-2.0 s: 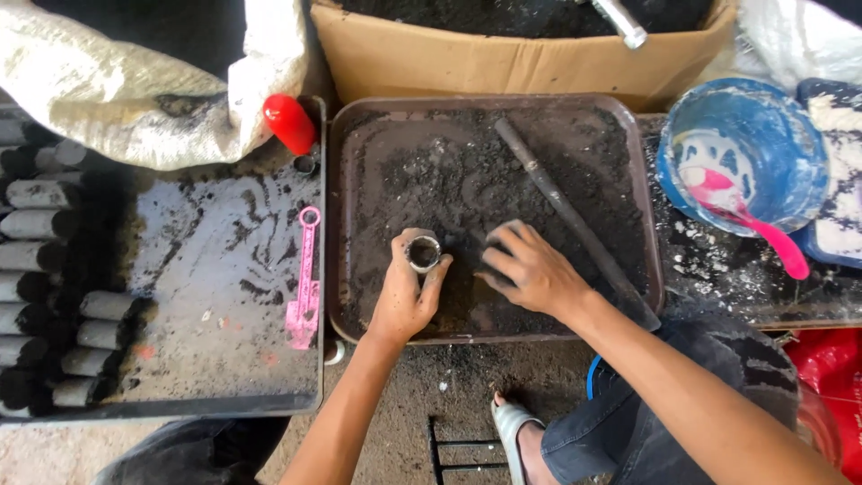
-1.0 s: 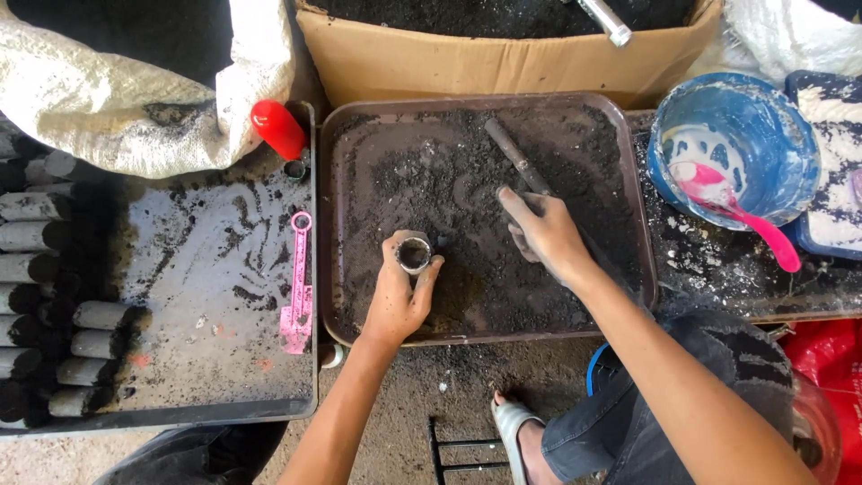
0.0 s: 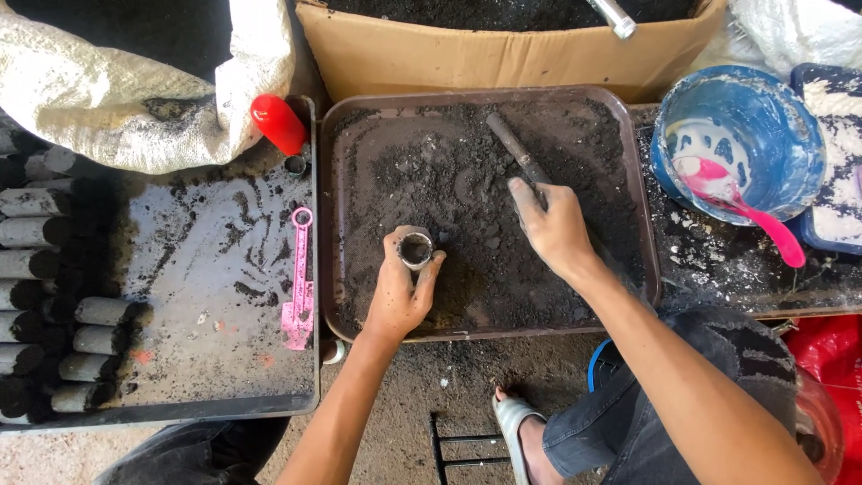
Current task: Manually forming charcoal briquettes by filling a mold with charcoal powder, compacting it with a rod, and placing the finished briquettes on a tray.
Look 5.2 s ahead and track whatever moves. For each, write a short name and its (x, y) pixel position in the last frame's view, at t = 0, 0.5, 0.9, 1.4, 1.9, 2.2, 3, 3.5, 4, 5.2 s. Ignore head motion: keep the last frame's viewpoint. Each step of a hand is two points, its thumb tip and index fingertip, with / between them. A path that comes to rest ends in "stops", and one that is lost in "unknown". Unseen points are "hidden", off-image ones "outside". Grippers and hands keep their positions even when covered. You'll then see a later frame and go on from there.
long dark tamping rod: (535, 175) (535, 175) (535, 175) (535, 175) (535, 175) (535, 175) (535, 175) (535, 175) (535, 175) (619, 67)
left hand: (444, 255)/(432, 237) (442, 250)/(427, 235) (435, 252)/(423, 238) (430, 259)/(423, 235) (426, 259)/(422, 230) (435, 259)/(428, 237) (431, 263)/(423, 242) (436, 264)/(424, 240) (429, 268)/(419, 237) (443, 258)/(422, 239)
right hand: (517, 186)/(521, 234) (506, 226)/(521, 199) (453, 244)/(442, 212) (419, 261)/(406, 248) (432, 283)/(425, 273) (446, 282)/(445, 274) (447, 285)/(448, 279) (432, 277)/(435, 265) (420, 282)/(435, 274) (598, 21)/(589, 71)

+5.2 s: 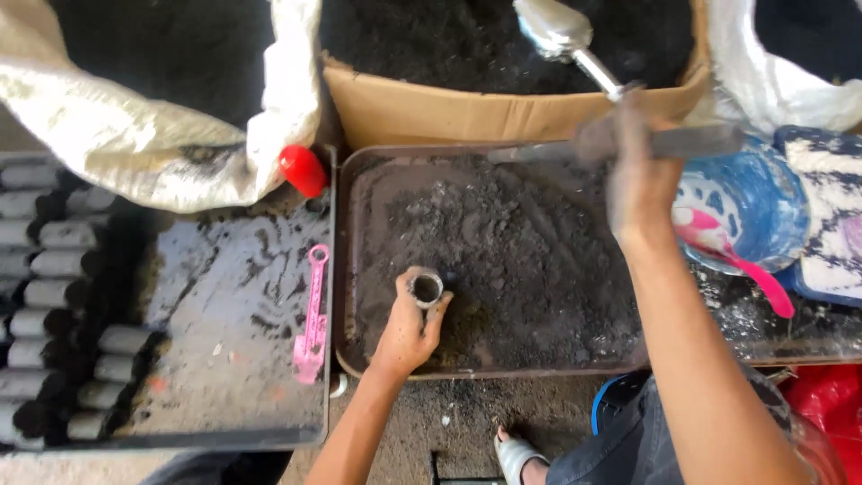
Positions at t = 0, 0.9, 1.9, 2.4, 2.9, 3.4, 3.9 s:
long dark tamping rod: (617, 145) (520, 249) (478, 239) (435, 218) (482, 233) (406, 190) (387, 249)
left hand: (455, 298)/(436, 278) (444, 298)/(437, 279) (444, 296)/(432, 301) (438, 302)/(408, 242) (466, 308)/(412, 251) (458, 282)/(425, 308) (443, 283)/(420, 300)
right hand: (598, 103)/(591, 141) (613, 136)/(631, 265) (391, 239)/(453, 294) (351, 229)/(389, 260) (404, 243)/(430, 291) (307, 217)/(387, 247) (313, 259)/(365, 293)

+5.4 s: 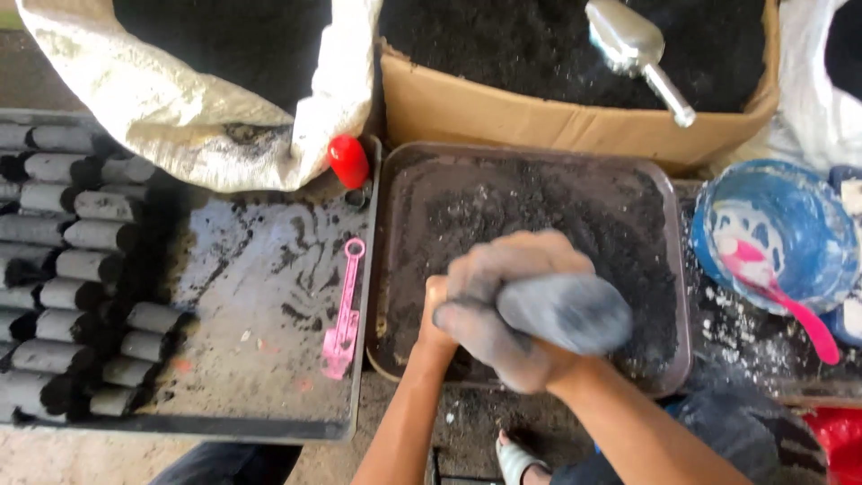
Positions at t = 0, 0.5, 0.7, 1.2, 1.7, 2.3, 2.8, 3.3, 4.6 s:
short metal tube mold: hidden hidden hidden (461, 310) (460, 302) (460, 293) (464, 301) (477, 318) (450, 339)
long dark tamping rod: (539, 307) (521, 271) (485, 277) (589, 294) (533, 306) (556, 246) (556, 220) (620, 303) (757, 390)
left hand: (476, 306)/(452, 316) (474, 320)/(457, 316) (395, 361)/(455, 330) (485, 309)/(464, 315) (486, 304)/(466, 307) (483, 292)/(468, 306) (494, 295)/(465, 315) (461, 344)/(449, 304) (447, 303)/(448, 311)
right hand: (440, 303)/(490, 330) (449, 284)/(441, 277) (429, 292)/(443, 282) (502, 298)/(546, 310) (444, 300)/(462, 331) (467, 271)/(523, 306) (487, 238)/(523, 271) (541, 304)/(579, 338) (764, 375)/(773, 398)

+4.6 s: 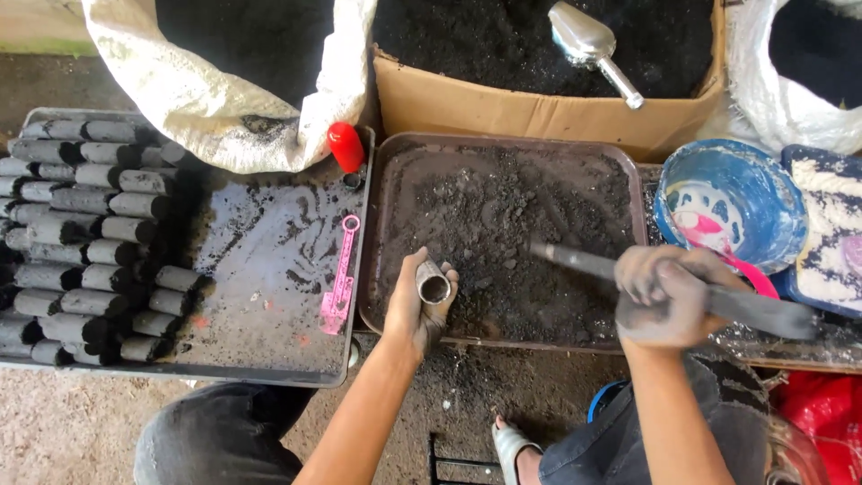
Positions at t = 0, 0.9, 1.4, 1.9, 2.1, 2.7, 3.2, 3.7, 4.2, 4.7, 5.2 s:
short metal tube mold: (431, 283) (448, 280) (424, 265) (415, 268) (418, 267) (425, 263) (412, 259) (418, 262) (423, 264) (420, 275) (431, 292)
long dark tamping rod: (660, 287) (624, 316) (543, 196) (441, 189) (403, 205) (433, 131) (442, 181) (421, 199) (411, 139) (450, 214) (590, 352)
left hand: (427, 250)/(430, 261) (429, 259)/(438, 255) (454, 267)/(420, 250) (428, 274)/(406, 276) (418, 263)/(413, 286) (443, 263)/(418, 273) (438, 247)/(416, 214) (374, 211)/(391, 233) (448, 263)/(431, 272) (433, 294)/(407, 244) (421, 271)/(437, 273)
right hand: (665, 274)/(671, 291) (579, 311)/(608, 334) (486, 184)/(515, 223) (385, 200)/(412, 226) (354, 218)/(387, 240) (387, 159)/(432, 161) (386, 188)/(405, 214) (359, 200)/(413, 217) (350, 165)/(395, 193) (384, 228)/(419, 251) (775, 440)/(760, 442)

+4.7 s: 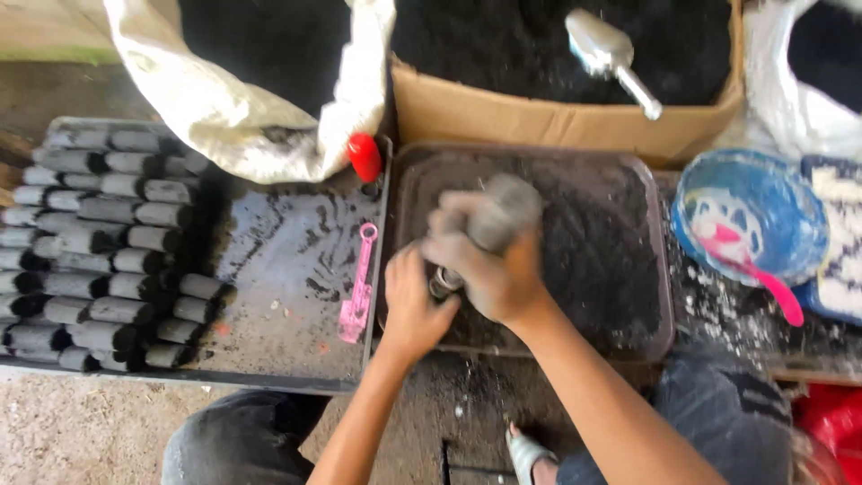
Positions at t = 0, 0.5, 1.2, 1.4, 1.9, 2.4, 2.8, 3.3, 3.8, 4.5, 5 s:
short metal tube mold: (442, 283) (454, 300) (454, 288) (447, 296) (439, 293) (468, 228) (504, 225) (518, 246) (522, 251) (565, 263) (566, 271)
long dark tamping rod: (488, 229) (629, 366) (638, 289) (610, 304) (566, 305) (557, 315) (523, 347) (510, 358) (519, 363) (527, 374) (528, 377)
left hand: (455, 302)/(429, 252) (444, 279)/(460, 282) (448, 267)/(456, 258) (438, 275)/(445, 259) (428, 257)/(436, 255) (447, 187)/(465, 198) (496, 175)/(511, 195) (521, 216)/(525, 235) (530, 220)/(529, 240) (578, 233)/(572, 254) (581, 242)/(573, 262)
right hand: (424, 243)/(457, 265) (830, 461)/(807, 460) (637, 298)/(629, 297) (586, 345)/(601, 319) (576, 416)/(579, 311) (573, 385)/(562, 387) (548, 411)/(556, 403) (530, 403)/(530, 403) (537, 405)/(538, 406) (533, 420)/(532, 418) (534, 418)/(523, 413)

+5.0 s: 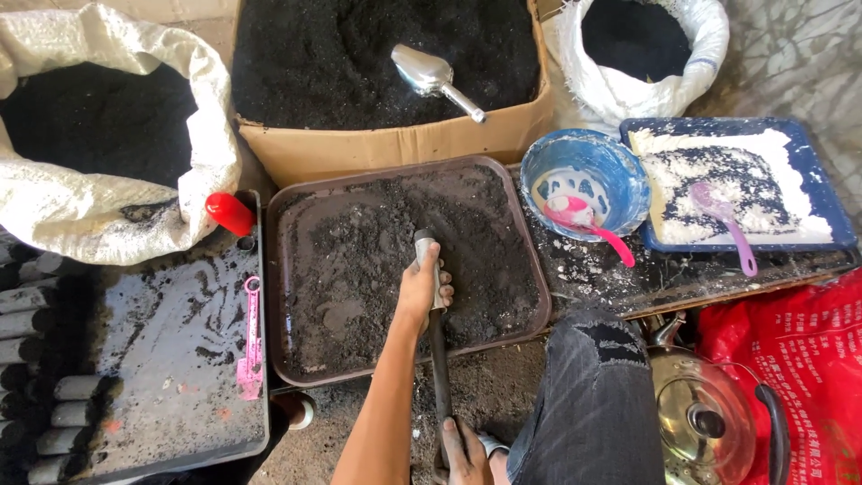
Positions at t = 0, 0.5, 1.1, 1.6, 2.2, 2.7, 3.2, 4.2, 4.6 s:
right hand: (451, 419)/(447, 417) (451, 421)/(444, 424) (451, 418)/(439, 430) (451, 419)/(439, 439) (450, 417)/(440, 436) (450, 414)/(438, 427) (449, 413)/(437, 428) (447, 413)/(438, 431) (446, 413)/(439, 436)

